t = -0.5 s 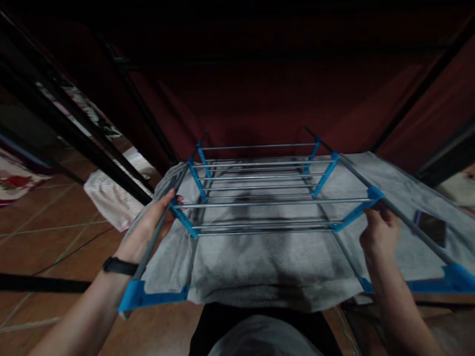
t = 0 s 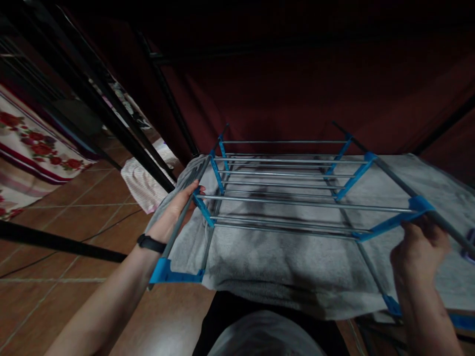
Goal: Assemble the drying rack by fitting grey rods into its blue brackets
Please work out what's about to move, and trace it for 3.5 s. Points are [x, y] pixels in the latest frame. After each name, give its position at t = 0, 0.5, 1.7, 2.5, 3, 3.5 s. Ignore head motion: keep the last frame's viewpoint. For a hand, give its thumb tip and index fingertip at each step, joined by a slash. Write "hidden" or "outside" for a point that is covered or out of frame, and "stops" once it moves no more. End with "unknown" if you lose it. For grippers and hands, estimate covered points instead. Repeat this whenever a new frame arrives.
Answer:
right hand: [403, 217]/[407, 212] [340, 223]/[338, 209] [279, 204]/[282, 206] [298, 264]/[292, 257] unknown

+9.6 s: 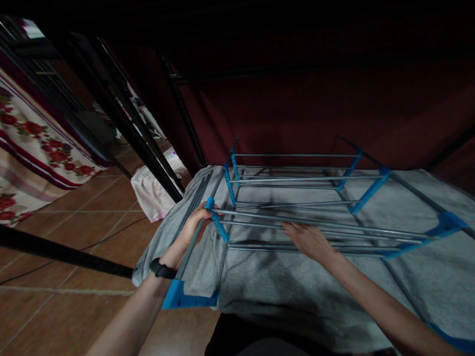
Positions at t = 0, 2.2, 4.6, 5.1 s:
grey drying rack with blue brackets: [301, 211] [300, 204] [286, 205] [291, 206]
left hand: [211, 214]/[217, 208] [295, 210]/[299, 206] [292, 207]/[304, 203] [285, 205]/[293, 199]
right hand: [286, 233]/[282, 228] [378, 250]/[366, 237] [341, 214]/[340, 220] [305, 205]/[297, 204]

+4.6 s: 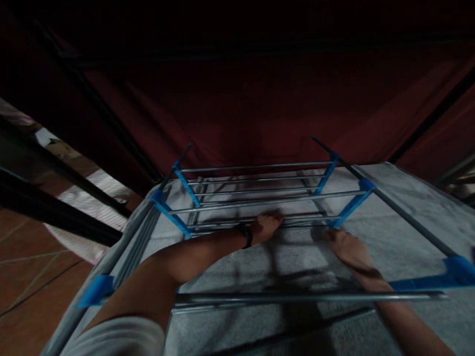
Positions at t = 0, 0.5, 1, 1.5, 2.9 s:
grey drying rack with blue brackets: [263, 225] [268, 230] [265, 230] [262, 230] [253, 233]
left hand: [271, 229]/[284, 221] [261, 232]/[270, 220] [109, 198]/[118, 204] [191, 233]/[191, 227] [193, 228]/[190, 226]
right hand: [326, 231]/[326, 236] [285, 225]/[276, 223] [265, 226]/[260, 225] [241, 229]/[237, 228] [244, 226]/[234, 223]

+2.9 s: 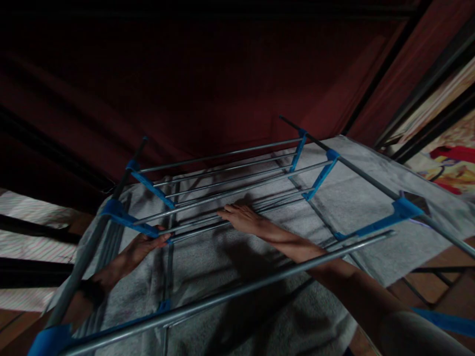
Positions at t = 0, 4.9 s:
left hand: [174, 234]/[170, 232] [283, 217]/[292, 212]

